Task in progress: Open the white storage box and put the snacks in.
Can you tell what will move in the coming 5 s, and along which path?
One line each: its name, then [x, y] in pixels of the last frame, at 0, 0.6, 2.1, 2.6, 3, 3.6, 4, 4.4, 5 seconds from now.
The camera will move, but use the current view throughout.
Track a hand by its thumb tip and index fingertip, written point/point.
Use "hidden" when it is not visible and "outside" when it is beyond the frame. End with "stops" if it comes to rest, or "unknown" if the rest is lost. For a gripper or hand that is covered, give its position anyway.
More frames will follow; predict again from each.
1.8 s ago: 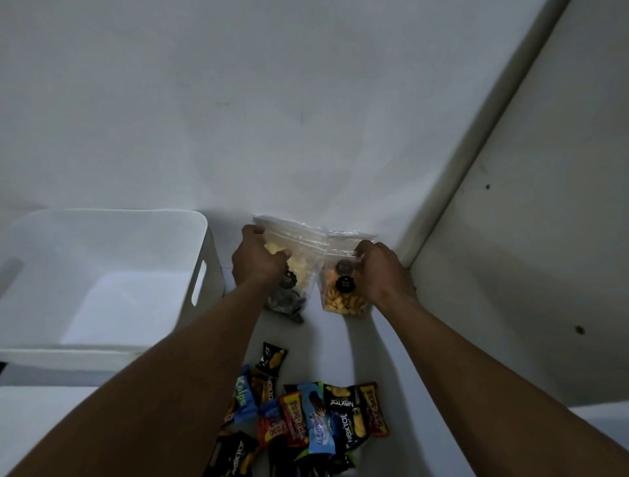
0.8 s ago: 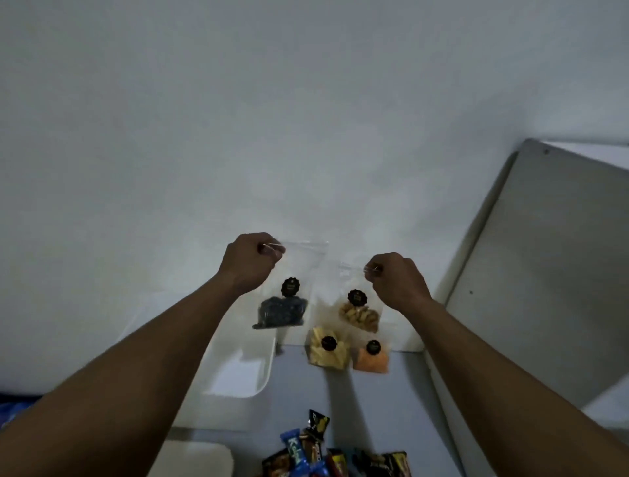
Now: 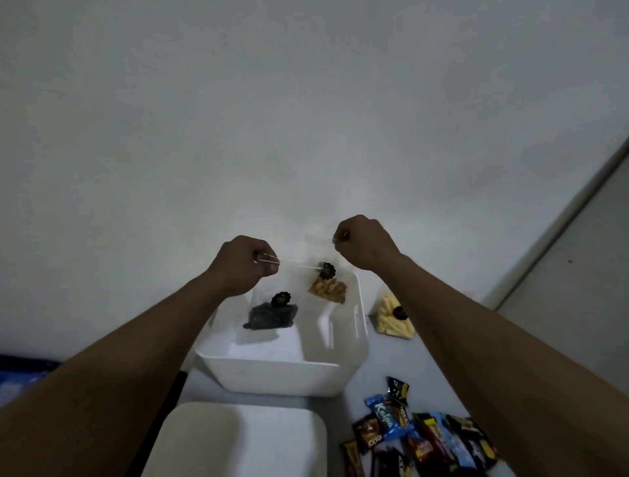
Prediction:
zip bag of dark snacks: [276, 303] [311, 327] [323, 323] [323, 323] [323, 323] [323, 323] [323, 323] [323, 323] hidden
zip bag of brown snacks: [327, 276] [335, 319] hidden [324, 304] [324, 304] [324, 304] hidden hidden hidden
zip bag of yellow snack sticks: [395, 317] [395, 317] [395, 317] [395, 317] [409, 318] [394, 278] [300, 295] [272, 328] [308, 345]
zip bag of orange snacks: [446, 316] [446, 316] [446, 316] [446, 316] [454, 333] [459, 293] [374, 272] [318, 309] [335, 343]
left hand: [273, 270]/[277, 266] [304, 304]/[306, 301] [417, 286]/[416, 270] [418, 293]/[418, 275] [413, 291]/[421, 286] [398, 237]/[404, 236] [301, 248]/[308, 249] [268, 295]/[275, 295] [306, 327]/[309, 322]
right hand: [341, 243]/[334, 246] [336, 283]/[332, 283] [460, 298]/[450, 274] [463, 311]/[456, 289] [472, 309]/[463, 301] [480, 255]/[469, 250] [398, 240]/[384, 235] [331, 276]/[322, 275] [327, 303]/[325, 306]

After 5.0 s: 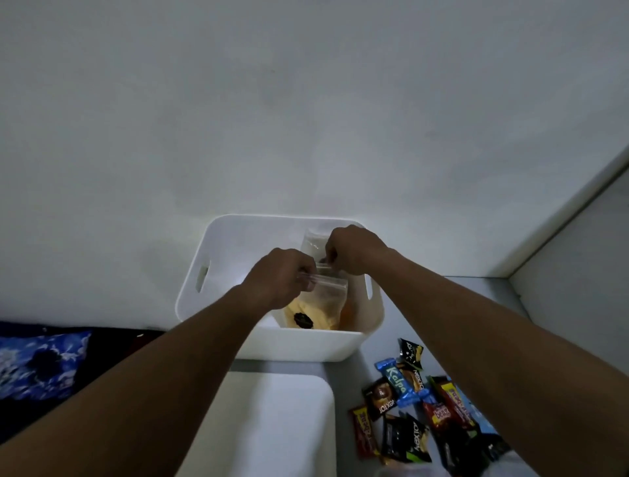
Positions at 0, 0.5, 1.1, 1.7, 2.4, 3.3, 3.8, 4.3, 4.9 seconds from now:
zip bag of yellow snack sticks: [313, 308] [331, 307] [329, 307] [332, 303] stops
zip bag of orange snacks: [344, 305] [354, 295] [352, 296] hidden hidden hidden hidden hidden hidden
clear container with red and blue wafers: outside outside outside outside outside outside outside outside [480, 443]
left hand: [311, 289]/[314, 283] [338, 277]/[344, 270] [340, 266]/[337, 255] [380, 312]/[368, 297] outside outside outside outside outside/[526, 468]
right hand: [335, 261]/[331, 264] [349, 252]/[342, 252] [360, 239]/[355, 238] [408, 293]/[403, 259] outside outside outside outside outside/[616, 405]

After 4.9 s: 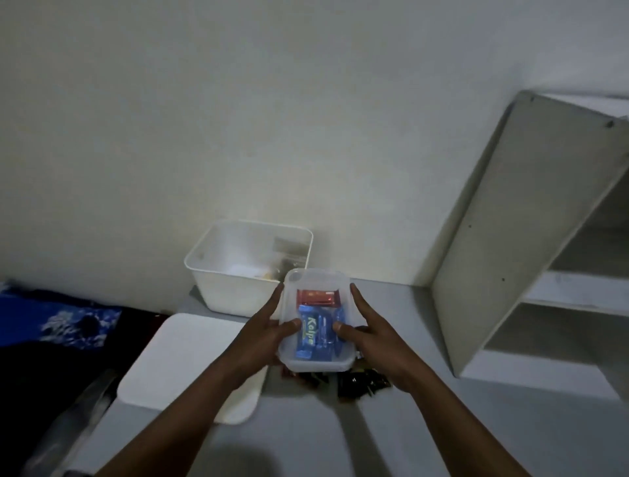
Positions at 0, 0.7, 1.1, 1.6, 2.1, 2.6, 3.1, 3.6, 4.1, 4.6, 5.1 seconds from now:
clear container with red and blue wafers: [317, 321] [241, 221] [246, 246] [242, 262] [244, 275] [245, 282] [243, 277] [240, 265] stops
clear container with light blue packets: hidden [248, 259] [251, 284] [246, 299] hidden hidden hidden hidden hidden hidden hidden
handful of black, brown and red snack packets: [303, 360] [303, 360] [303, 360] [303, 360] [303, 360] [303, 360] [303, 360] [303, 360] [303, 360] [313, 357] [317, 357]
left hand: [298, 323]/[296, 286] [205, 202]/[204, 185] [217, 226]/[225, 212] [222, 238]/[224, 224] [225, 257]/[231, 243] [224, 264]/[225, 250] [230, 259]/[230, 245] [263, 235]/[263, 219] [306, 325]/[304, 310] [322, 365]/[312, 346] [321, 364]/[310, 353]
right hand: [337, 323]/[353, 280] [232, 208]/[247, 189] [239, 233]/[253, 217] [236, 246]/[254, 233] [242, 260]/[253, 246] [240, 266]/[259, 250] [244, 260]/[259, 246] [281, 244]/[290, 233] [338, 326]/[348, 309] [345, 349]/[351, 343] [341, 349]/[353, 343]

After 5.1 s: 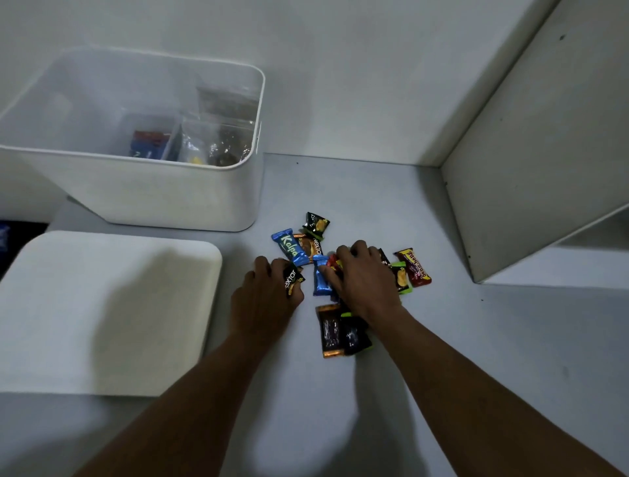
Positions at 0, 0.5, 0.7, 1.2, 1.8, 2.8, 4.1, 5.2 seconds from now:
handful of black, brown and red snack packets: [289, 277] [292, 260] [277, 208] [121, 42] [141, 59] hidden hidden hidden
handful of red, yellow and light blue snack packets: [344, 266] [356, 237] [344, 186] [183, 77] hidden hidden hidden hidden
handful of blue, orange and black snack packets: [302, 241] [302, 241] [302, 241] [302, 241] [302, 241] [302, 241] [319, 243] [113, 35]
handful of black, blue and red snack packets: [406, 269] [406, 269] [406, 269] [406, 269] [406, 269] [406, 269] [359, 260] [233, 73]
left hand: [296, 288]/[279, 274] [299, 267]/[287, 256] [284, 208]/[269, 201] [114, 19]/[107, 50] [126, 39]/[121, 58] [186, 104]/[184, 99] [326, 260]/[323, 238] [137, 43]/[120, 24]
right hand: [325, 266]/[340, 254] [348, 236]/[361, 235] [337, 185]/[353, 191] [178, 70]/[199, 81] [185, 104]/[198, 111] [245, 99]/[266, 88] [355, 267]/[361, 248] [215, 86]/[239, 82]

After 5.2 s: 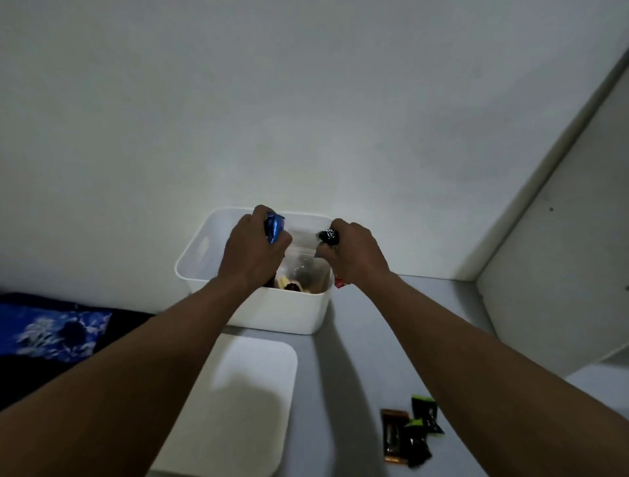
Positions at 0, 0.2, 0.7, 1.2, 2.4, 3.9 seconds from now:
handful of blue, orange and black snack packets: [273, 228] [254, 221] [268, 231] [288, 284] hidden hidden
handful of black, blue and red snack packets: [331, 241] [293, 237] hidden hidden hidden hidden
black snack packets with orange and green edges: [404, 439] [404, 439] [404, 439] [404, 439] [407, 435] [264, 250]
black snack packet with green edges: [426, 414] [426, 414] hidden hidden [429, 410] [278, 278]
left hand: [286, 233]/[277, 222] [266, 224]/[258, 215] [277, 233]/[270, 224] [297, 253]/[296, 246] [412, 440]/[395, 420] [263, 245]/[259, 237]
right hand: [320, 247]/[333, 244] [290, 245]/[303, 240] [302, 248]/[307, 246] [319, 264]/[323, 258] [431, 438]/[416, 414] [305, 260]/[313, 243]

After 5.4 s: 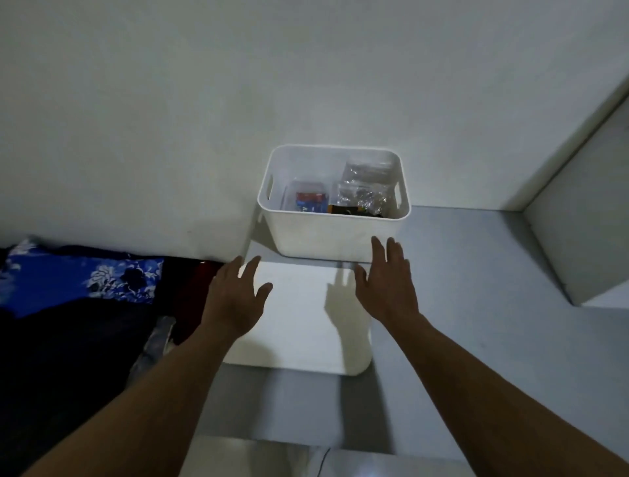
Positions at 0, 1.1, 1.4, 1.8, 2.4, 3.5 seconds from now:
white storage box lid: [297, 317] [290, 330] [285, 295] [322, 206] [333, 181] [334, 182]
left hand: [268, 287]/[253, 269] [236, 330]/[227, 304] [218, 297]/[208, 259] [252, 197]/[241, 181] [270, 174]/[275, 170] [300, 175]/[279, 161]
right hand: [358, 265]/[377, 238] [359, 340]/[371, 328] [377, 302]/[384, 288] [402, 211]/[410, 210] [388, 180]/[398, 185] [372, 177]/[400, 163]

